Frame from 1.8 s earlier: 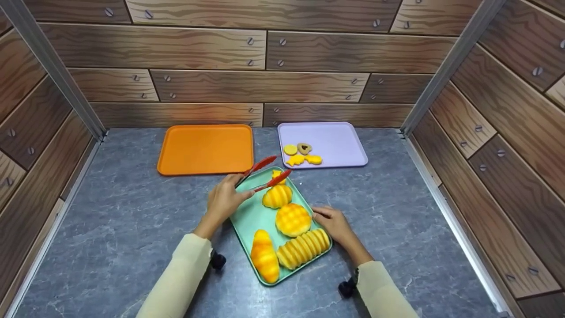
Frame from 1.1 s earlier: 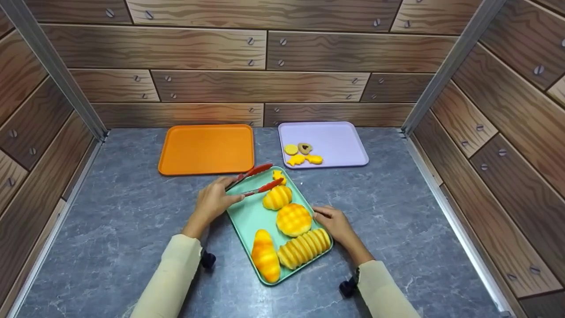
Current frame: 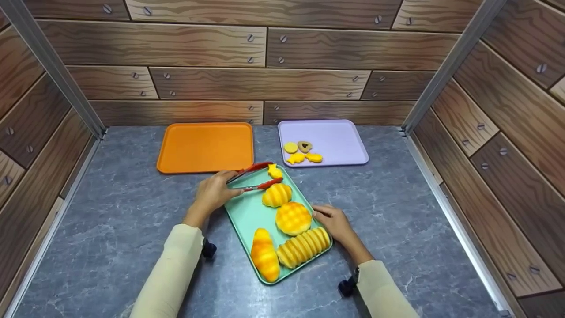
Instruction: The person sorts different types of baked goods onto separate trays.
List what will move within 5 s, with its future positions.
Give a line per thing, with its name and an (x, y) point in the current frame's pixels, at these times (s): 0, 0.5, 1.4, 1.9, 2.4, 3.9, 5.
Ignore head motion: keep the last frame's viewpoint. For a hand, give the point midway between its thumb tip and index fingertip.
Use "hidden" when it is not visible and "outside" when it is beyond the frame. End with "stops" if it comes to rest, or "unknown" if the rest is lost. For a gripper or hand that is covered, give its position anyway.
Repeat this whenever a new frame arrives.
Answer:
red-tipped metal tongs: (252, 179) (251, 178) (247, 179) (247, 180) (256, 174) (319, 155) (311, 151)
small yellow fish-shaped cookie: (275, 171) (274, 170) (268, 173) (269, 174) (277, 165) (331, 152) (326, 151)
left hand: (251, 186) (250, 185) (247, 186) (246, 188) (255, 181) (319, 165) (313, 157)

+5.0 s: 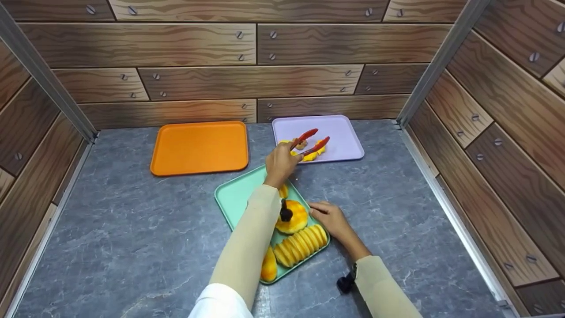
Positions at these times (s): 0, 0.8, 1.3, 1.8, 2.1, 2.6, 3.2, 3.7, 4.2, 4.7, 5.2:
red-tipped metal tongs: (305, 148) (278, 158) (256, 184) (240, 204) (239, 208) (243, 205) (245, 203) (247, 195) (231, 179) (216, 169) (217, 167)
small striped croissant roll: (283, 191) (283, 191) (283, 191) (283, 191) (283, 191) (283, 191) (272, 192) (275, 182) (255, 162) (233, 151) (232, 149)
left hand: (308, 154) (276, 168) (253, 193) (239, 212) (239, 214) (242, 212) (244, 210) (246, 202) (230, 190) (218, 180) (221, 178)

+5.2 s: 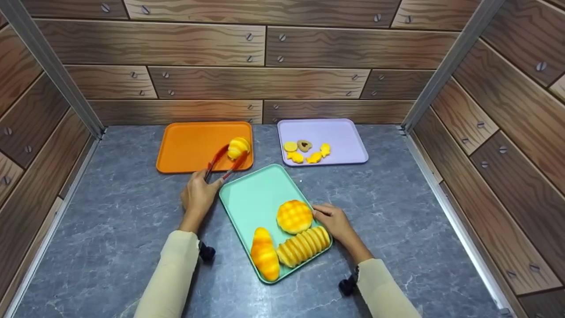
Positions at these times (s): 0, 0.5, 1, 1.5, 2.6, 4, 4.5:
red-tipped metal tongs: (222, 166) (220, 170) (226, 193) (243, 213) (260, 220) (236, 204) (216, 194)
round crosshatched bun: (294, 216) (294, 216) (294, 216) (294, 216) (294, 216) (262, 192) (241, 178)
left hand: (225, 178) (221, 184) (227, 204) (239, 221) (258, 223) (229, 213) (210, 208)

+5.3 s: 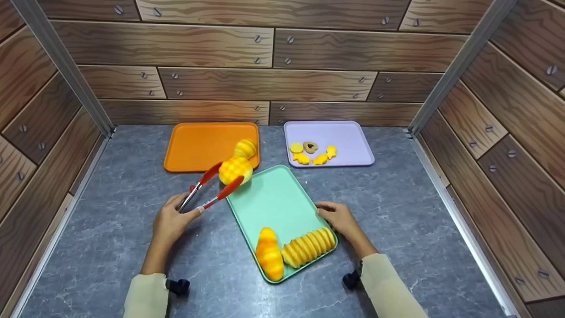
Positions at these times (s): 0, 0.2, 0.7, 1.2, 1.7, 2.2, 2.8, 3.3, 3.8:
red-tipped metal tongs: (211, 189) (211, 189) (206, 182) (201, 169) (206, 159) (215, 151) (208, 150) (220, 169) (255, 214)
round crosshatched bun: (236, 171) (235, 171) (229, 162) (217, 149) (222, 141) (228, 134) stops
left hand: (207, 203) (206, 203) (203, 196) (201, 184) (211, 171) (220, 162) (213, 163) (219, 185) (247, 223)

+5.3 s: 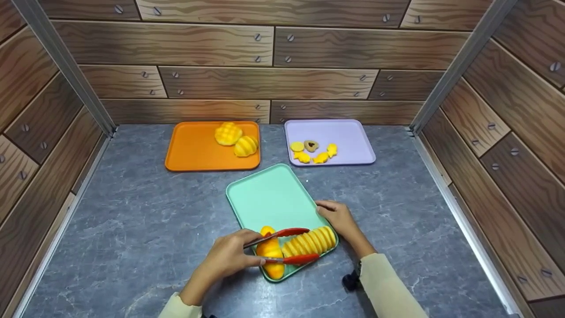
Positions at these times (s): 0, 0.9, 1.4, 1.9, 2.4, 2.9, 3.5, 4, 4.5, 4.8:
red-tipped metal tongs: (281, 247) (280, 239) (248, 210) (210, 181) (191, 169) (180, 158) (179, 152) (178, 152) (194, 163) (214, 177)
long ridged bread loaf: (309, 244) (311, 233) (279, 192) (229, 161) (203, 151) (189, 144) (185, 139) stops
left hand: (276, 251) (271, 243) (244, 221) (210, 199) (194, 187) (186, 174) (184, 166) (184, 165) (199, 180) (213, 193)

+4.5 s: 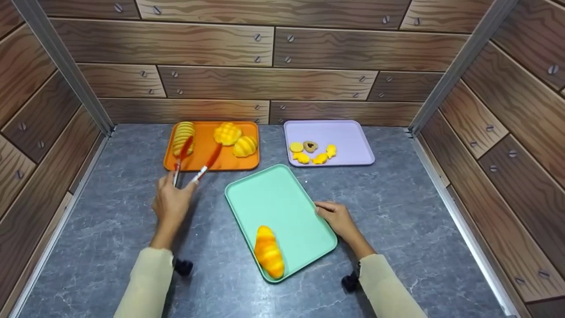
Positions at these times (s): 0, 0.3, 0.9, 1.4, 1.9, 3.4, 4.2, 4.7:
red-tipped metal tongs: (193, 163) (213, 177) (234, 207) (238, 236) (242, 250) (247, 232) (235, 230) (240, 234)
large orange croissant: (269, 252) (269, 252) (269, 252) (269, 252) (269, 252) (274, 226) stops
left hand: (198, 180) (211, 194) (227, 219) (230, 243) (232, 255) (241, 241) (228, 237) (233, 238)

